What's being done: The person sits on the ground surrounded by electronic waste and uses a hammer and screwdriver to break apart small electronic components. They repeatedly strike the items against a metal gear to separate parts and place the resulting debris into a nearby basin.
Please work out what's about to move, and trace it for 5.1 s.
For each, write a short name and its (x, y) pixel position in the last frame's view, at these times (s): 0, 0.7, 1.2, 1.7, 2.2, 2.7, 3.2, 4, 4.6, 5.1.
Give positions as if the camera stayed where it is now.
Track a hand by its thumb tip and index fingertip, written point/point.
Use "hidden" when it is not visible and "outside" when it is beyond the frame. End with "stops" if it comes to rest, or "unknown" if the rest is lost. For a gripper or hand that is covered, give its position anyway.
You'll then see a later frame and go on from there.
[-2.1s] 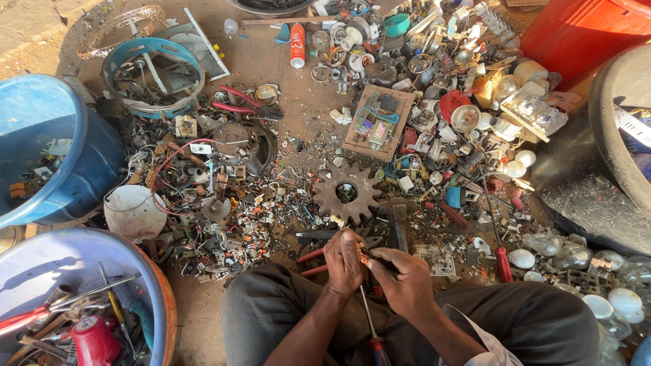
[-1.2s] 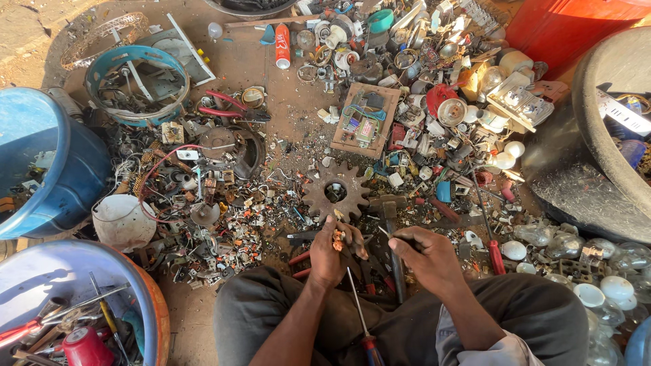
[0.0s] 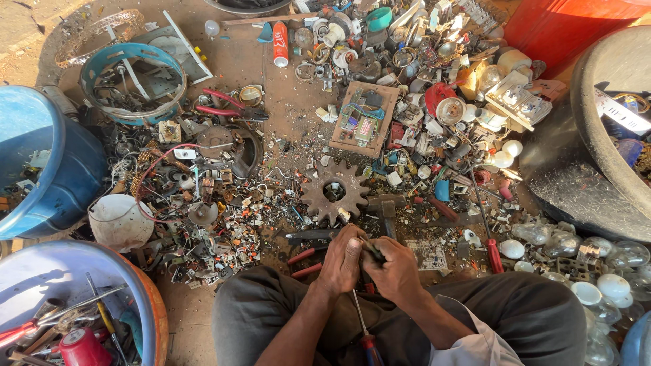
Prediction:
small copper coil component: (363, 245) (337, 218) (303, 238) (296, 227) (294, 231) (303, 241) (312, 234) (307, 234) (307, 236) (344, 262)
red-and-black-handled pliers: (376, 274) (376, 274) (366, 281) (354, 291) (335, 305) (326, 310) (320, 309) (307, 317) (314, 322) hidden
left hand: (355, 238)/(363, 240) (334, 226)/(334, 208) (301, 247)/(298, 227) (295, 245)/(288, 226) (295, 243)/(285, 225) (304, 252)/(297, 235) (307, 247)/(306, 230) (295, 237)/(304, 230) (294, 233)/(303, 228) (341, 258)/(346, 251)
right hand: (364, 252)/(368, 246) (390, 245)/(395, 239) (342, 263)/(350, 265) (328, 250)/(335, 242) (361, 324)/(351, 276) (347, 317)/(341, 290) (343, 302)/(349, 289) (331, 313)/(337, 302) (340, 307)/(354, 304) (348, 264)/(342, 256)

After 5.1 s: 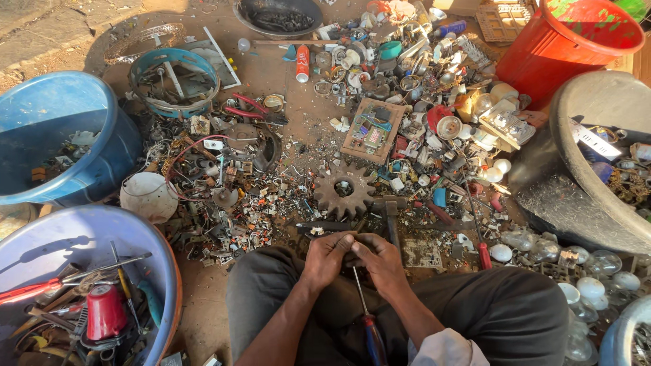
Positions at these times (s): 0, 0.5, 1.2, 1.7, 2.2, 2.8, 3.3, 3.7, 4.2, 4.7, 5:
left hand: (351, 237)/(355, 233) (348, 232)/(360, 237) (344, 228)/(346, 236) (338, 225)/(342, 233) (342, 227)/(346, 229) (353, 240)/(355, 237) (355, 246)/(360, 238) (356, 246)/(361, 239) (354, 254)/(362, 236) stops
right hand: (356, 243)/(350, 238) (360, 247)/(353, 239) (355, 252)/(357, 240) (370, 251)/(367, 234) (360, 249)/(364, 231) (362, 249)/(358, 238) (366, 245)/(362, 240) (364, 247)/(360, 240) (373, 244)/(369, 239) (363, 252)/(360, 237) (365, 253)/(359, 240)

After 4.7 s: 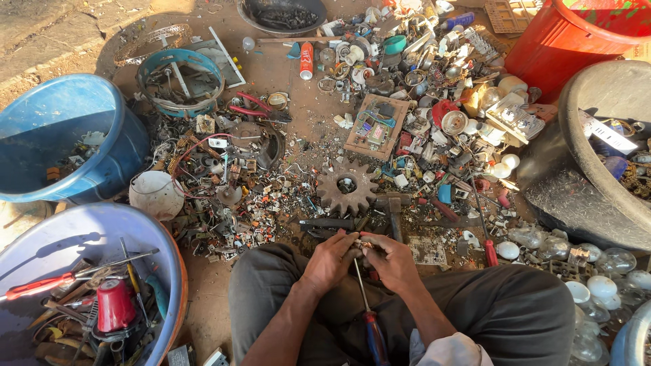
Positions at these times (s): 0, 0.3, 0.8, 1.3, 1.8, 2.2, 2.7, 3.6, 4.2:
small copper coil component: (363, 243) (361, 245) (360, 256) stops
left hand: (359, 250)/(358, 232) (359, 254)/(359, 231) (360, 263)/(364, 247) (356, 252)/(359, 245) (360, 251)/(363, 247) (354, 242)/(356, 239) (356, 249)/(359, 242) (349, 241)/(355, 240) (361, 259)/(363, 245)
right hand: (366, 251)/(362, 235) (367, 251)/(361, 238) (365, 262)/(365, 253) (367, 260)/(367, 257) (363, 264)/(363, 256) (365, 251)/(364, 245) (364, 250)/(364, 240) (367, 249)/(360, 246) (364, 252)/(360, 255)

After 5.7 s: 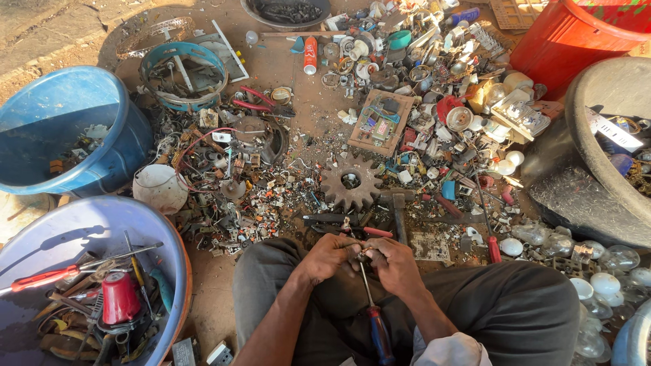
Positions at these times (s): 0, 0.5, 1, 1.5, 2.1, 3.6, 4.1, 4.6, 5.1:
small copper coil component: (365, 251) (362, 244) (364, 243) (361, 241) (362, 238) (363, 240) (363, 248) (372, 244) (371, 250)
left hand: (359, 246)/(368, 251) (355, 240)/(364, 237) (355, 232)/(360, 240) (357, 230)/(355, 231) (361, 239)/(363, 232) (358, 237)/(361, 233) (364, 261)/(365, 232) (361, 246)/(365, 227) (369, 260)/(374, 240)
right hand: (370, 252)/(365, 244) (370, 247)/(367, 239) (362, 253)/(365, 234) (365, 248)/(365, 239) (365, 244)/(364, 239) (365, 249)/(367, 239) (367, 248)/(367, 252) (383, 247)/(377, 253) (379, 238)/(372, 234)

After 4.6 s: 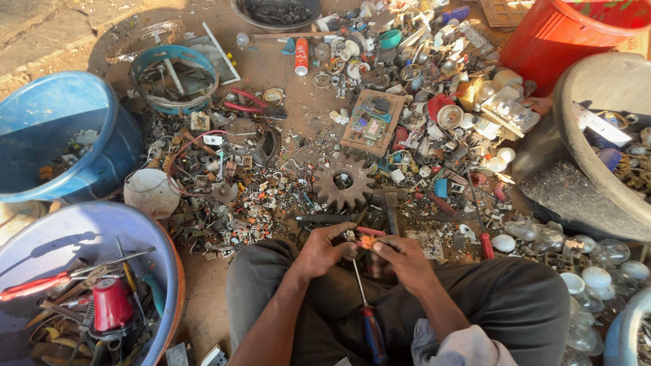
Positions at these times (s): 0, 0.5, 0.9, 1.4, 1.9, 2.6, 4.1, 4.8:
small copper coil component: (365, 242) (365, 248) (362, 246) (357, 246) (354, 252) (357, 256) (361, 259) (363, 263)
left hand: (354, 245)/(358, 226) (363, 258)/(368, 238) (359, 254)/(360, 229) (359, 255)/(357, 234) (349, 243)/(356, 249) (350, 243)/(356, 247) (355, 253)/(356, 248) (349, 247)/(349, 244)
right hand: (377, 245)/(371, 251) (373, 236)/(365, 232) (371, 240)/(367, 238) (360, 253)/(357, 243) (358, 256)/(360, 250) (362, 251)/(357, 248) (363, 244)/(357, 243) (364, 246)/(357, 243)

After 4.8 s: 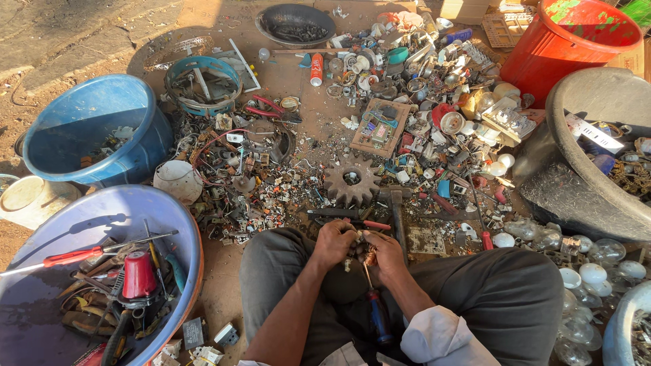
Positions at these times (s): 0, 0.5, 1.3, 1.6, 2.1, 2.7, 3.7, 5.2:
small copper coil component: (366, 249) (365, 247) (369, 246) (369, 247) (367, 248) (374, 243) outside (603, 345)
left hand: (353, 233)/(353, 231) (357, 237)/(356, 233) (347, 224)/(352, 225) (355, 233)/(360, 228) (355, 235)/(353, 231) (344, 219)/(349, 223) outside (626, 334)/(623, 335)
right hand: (367, 234)/(361, 231) (368, 232)/(361, 233) (372, 229)/(365, 227) (372, 230)/(365, 229) (368, 230)/(362, 234) (377, 227)/(371, 229) outside outside

